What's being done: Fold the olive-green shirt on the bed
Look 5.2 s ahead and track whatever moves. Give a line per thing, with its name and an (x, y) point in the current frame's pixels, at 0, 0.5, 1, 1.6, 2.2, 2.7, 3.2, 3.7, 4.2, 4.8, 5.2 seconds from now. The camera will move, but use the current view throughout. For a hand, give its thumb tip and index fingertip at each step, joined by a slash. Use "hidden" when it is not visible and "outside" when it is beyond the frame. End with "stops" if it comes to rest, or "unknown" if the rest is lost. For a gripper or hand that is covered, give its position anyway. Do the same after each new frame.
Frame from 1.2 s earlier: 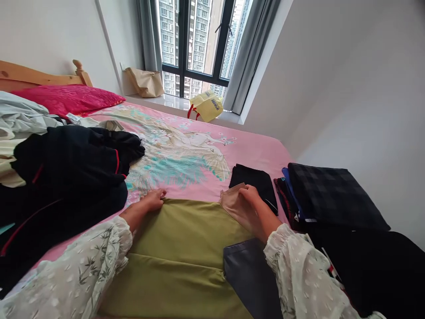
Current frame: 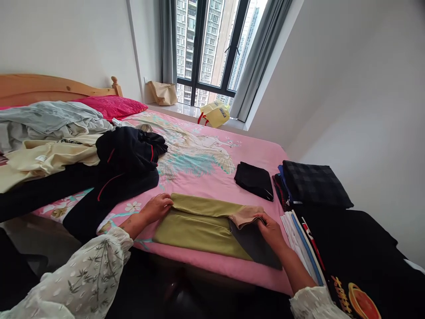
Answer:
olive-green shirt with tan and gray sleeves: (214, 228) (213, 225) (213, 219) (213, 216) (207, 222) stops
left hand: (170, 205)/(174, 206) (194, 226)/(198, 216) (242, 213)/(247, 208) (244, 213)/(251, 215) (235, 233)/(247, 234) (250, 234)/(255, 238) stops
right hand: (259, 219)/(255, 216) (262, 231)/(257, 228) (264, 210)/(264, 209) (247, 217)/(244, 204) (264, 215)/(266, 203) (266, 204)/(263, 202) (264, 207)/(263, 205) (266, 205)/(266, 204) (267, 207)/(267, 207) (267, 206)/(265, 202) (268, 204)/(266, 201)

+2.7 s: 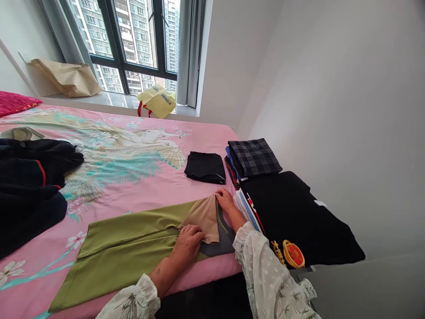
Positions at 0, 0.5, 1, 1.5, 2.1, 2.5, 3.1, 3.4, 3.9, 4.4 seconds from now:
left hand: (200, 237)/(206, 239) (198, 238)/(204, 238) (199, 237)/(204, 237) (198, 237)/(204, 237) (198, 238)/(204, 237) (198, 238)/(204, 237) (199, 240)/(205, 238) (199, 240)/(205, 240) (199, 240)/(205, 238) (188, 235)/(195, 224)
right hand: (217, 195)/(214, 193) (215, 198)/(214, 197) (216, 197)/(216, 195) (217, 199)/(217, 198) (217, 196)/(215, 194) (219, 194)/(217, 191) (220, 193)/(219, 191) (212, 191)/(216, 197) (215, 197)/(213, 195) (204, 208)/(204, 197)

